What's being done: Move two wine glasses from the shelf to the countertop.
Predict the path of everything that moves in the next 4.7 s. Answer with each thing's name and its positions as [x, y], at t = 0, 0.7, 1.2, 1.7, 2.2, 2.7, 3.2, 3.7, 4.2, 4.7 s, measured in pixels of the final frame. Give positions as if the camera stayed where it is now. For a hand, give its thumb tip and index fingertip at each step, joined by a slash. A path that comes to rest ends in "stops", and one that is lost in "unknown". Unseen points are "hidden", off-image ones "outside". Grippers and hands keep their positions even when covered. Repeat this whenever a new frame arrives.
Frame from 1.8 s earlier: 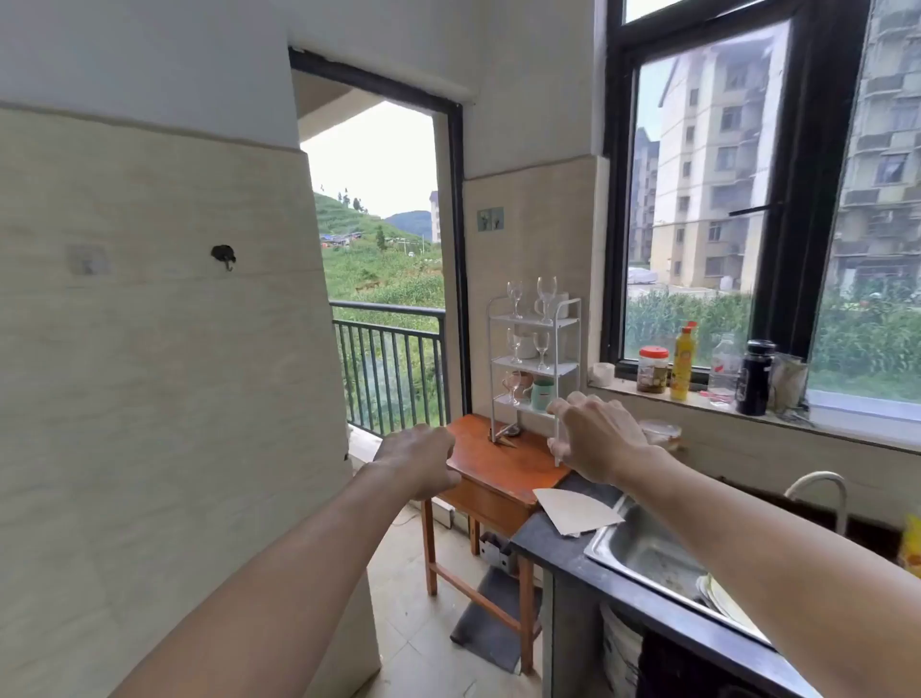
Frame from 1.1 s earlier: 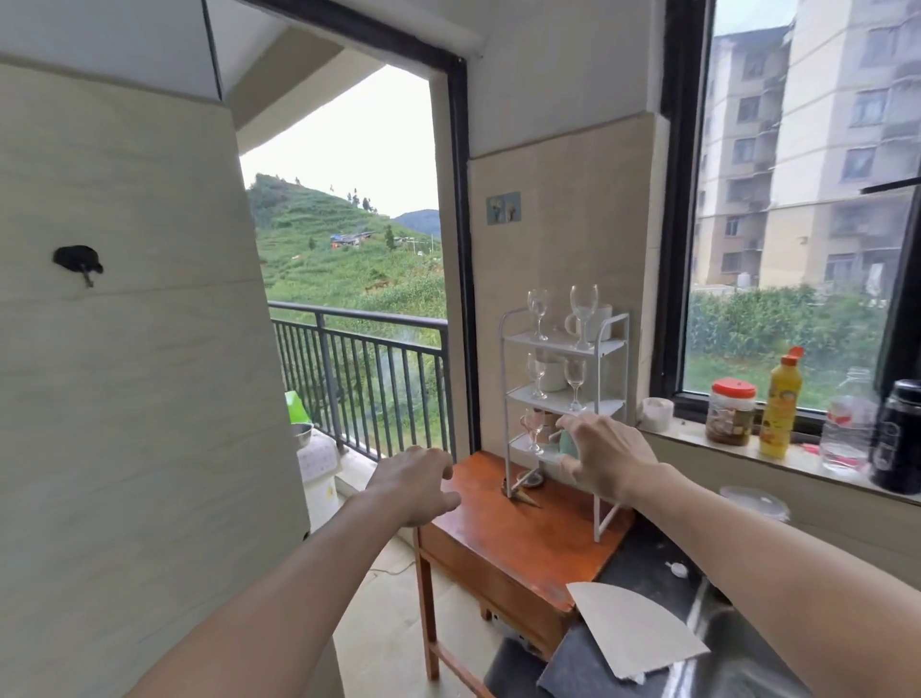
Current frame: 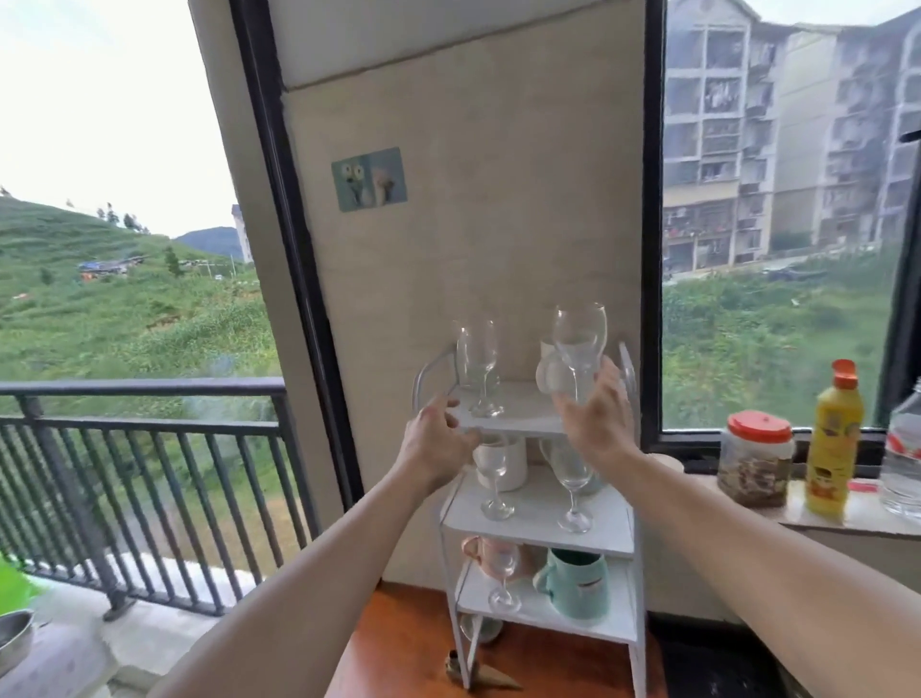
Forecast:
small wine glass: [485, 363] [485, 373] [601, 531] hidden hidden hidden hidden hidden hidden hidden
large wine glass: [580, 353] [582, 368] [820, 623] hidden hidden hidden hidden hidden hidden hidden
left hand: [483, 428]/[458, 401] [495, 392]/[485, 363] [617, 571]/[607, 512] unknown
right hand: [555, 383]/[591, 361] [557, 382]/[577, 363] [761, 627]/[805, 597] unknown

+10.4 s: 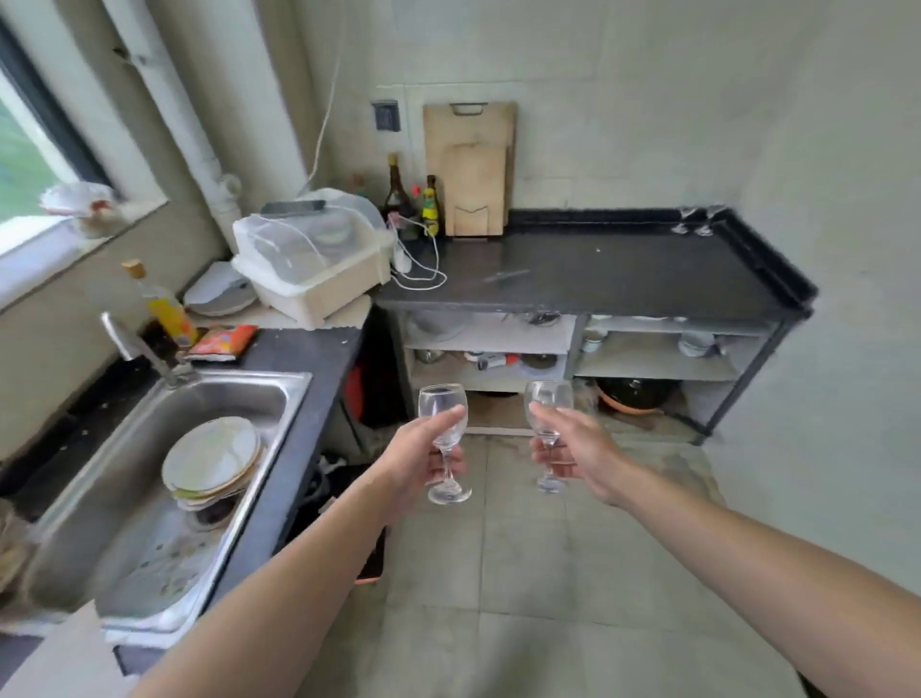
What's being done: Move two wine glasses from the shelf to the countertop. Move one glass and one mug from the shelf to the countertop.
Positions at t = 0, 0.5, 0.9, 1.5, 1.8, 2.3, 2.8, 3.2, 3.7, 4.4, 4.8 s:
small wine glass: [445, 439] [568, 298] [640, 268] [690, 228] [696, 219] stops
small wine glass: [550, 432] [654, 315] [722, 286] [764, 234] [757, 220] [728, 226] stops
left hand: [466, 413]/[462, 435] [592, 273]/[583, 293] [665, 248]/[651, 268] [710, 210]/[700, 221] [715, 208]/[702, 213] [708, 220]/[698, 217] [700, 227]/[685, 223] [681, 234]/[671, 238] [615, 278]/[600, 281] [543, 536]/[519, 554] outside
right hand: [529, 405]/[533, 415] [641, 289]/[641, 307] [712, 263]/[714, 281] [754, 219]/[763, 225] [744, 213]/[758, 212] [718, 224]/[730, 220] [723, 233]/[733, 234] [718, 230]/[715, 231] [641, 259]/[627, 260] [531, 458]/[503, 463] [342, 622]/[310, 634]

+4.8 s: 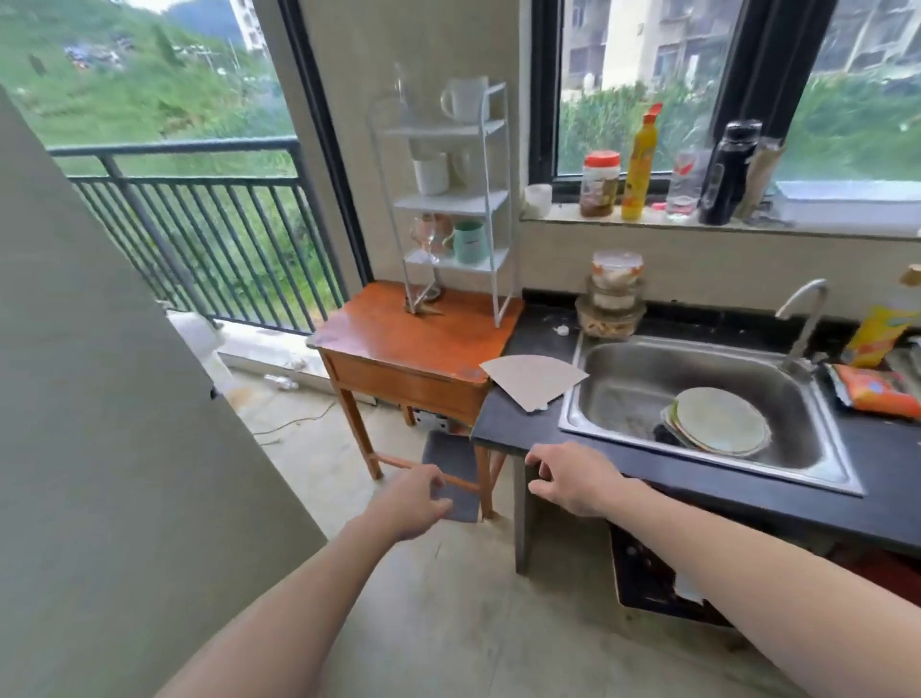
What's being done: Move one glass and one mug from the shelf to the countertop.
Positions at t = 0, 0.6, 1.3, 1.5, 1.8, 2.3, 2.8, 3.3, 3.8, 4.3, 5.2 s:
clear glass mug with handle: [409, 92] [409, 92] [409, 92] [409, 92] [408, 84] [387, 91] [398, 170] [557, 358] outside hidden hidden
white mug with cartoon print: [468, 99] [468, 99] [468, 99] [468, 99] [468, 90] [441, 107] [459, 185] [630, 406] outside hidden hidden
left hand: [453, 498]/[443, 485] [372, 346]/[368, 345] [390, 158]/[390, 158] [396, 112]/[393, 107] [405, 86]/[404, 86] [380, 71]/[383, 89] [396, 154]/[378, 159] [559, 328]/[531, 329] outside unknown
right hand: [529, 481]/[527, 463] [425, 322]/[427, 312] [424, 167]/[428, 159] [432, 116]/[436, 108] [442, 93]/[451, 88] [441, 94]/[439, 109] [461, 170]/[451, 186] [644, 418]/[611, 422] outside unknown

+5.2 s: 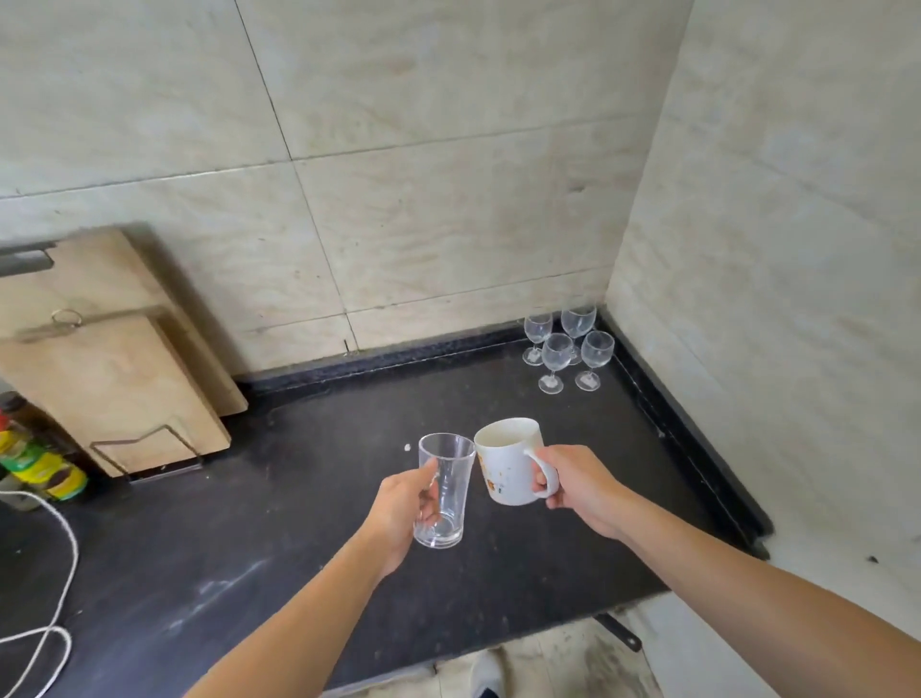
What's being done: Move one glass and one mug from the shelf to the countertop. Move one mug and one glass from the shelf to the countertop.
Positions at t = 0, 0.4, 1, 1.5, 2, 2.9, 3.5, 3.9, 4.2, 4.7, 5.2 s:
clear glass mug with handle: [443, 491] [450, 385] [450, 360] stops
white mug with cartoon print: [511, 461] [499, 369] [486, 349] stops
left hand: [436, 467]/[437, 497] [440, 375]/[438, 392] [435, 355]/[437, 362] [422, 357]/[419, 364] [380, 500]/[384, 511] unknown
right hand: [539, 459]/[537, 480] [512, 373]/[507, 382] [502, 355]/[493, 367] [505, 369]/[513, 372] [460, 453]/[457, 455] unknown

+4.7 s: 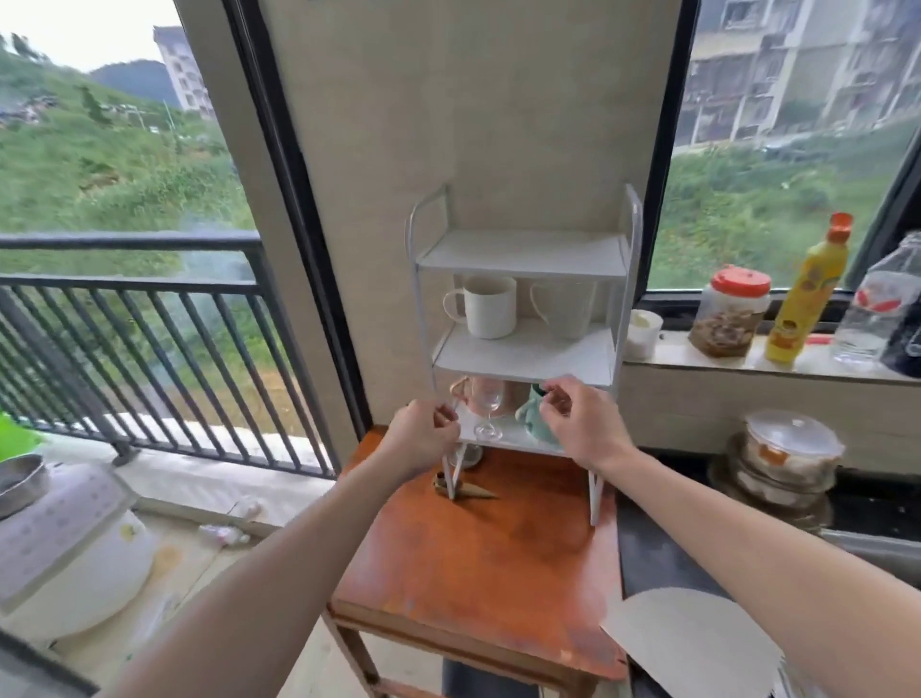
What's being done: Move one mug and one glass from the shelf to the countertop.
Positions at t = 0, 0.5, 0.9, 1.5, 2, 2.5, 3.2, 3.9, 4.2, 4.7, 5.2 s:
plain white mug: [489, 307] [489, 307] [495, 315] [487, 329] [624, 470] outside hidden hidden hidden hidden hidden
ribbed clear glass mug: [567, 308] [567, 308] [564, 310] [540, 336] [700, 537] hidden hidden hidden hidden hidden hidden
left hand: [454, 423]/[457, 426] [458, 313]/[459, 289] [458, 311]/[465, 298] [467, 325]/[471, 338] [581, 451]/[572, 465] outside unknown
right hand: [542, 406]/[540, 391] [521, 322]/[536, 292] [527, 321]/[545, 298] [563, 334]/[550, 356] [747, 556]/[729, 584] unknown

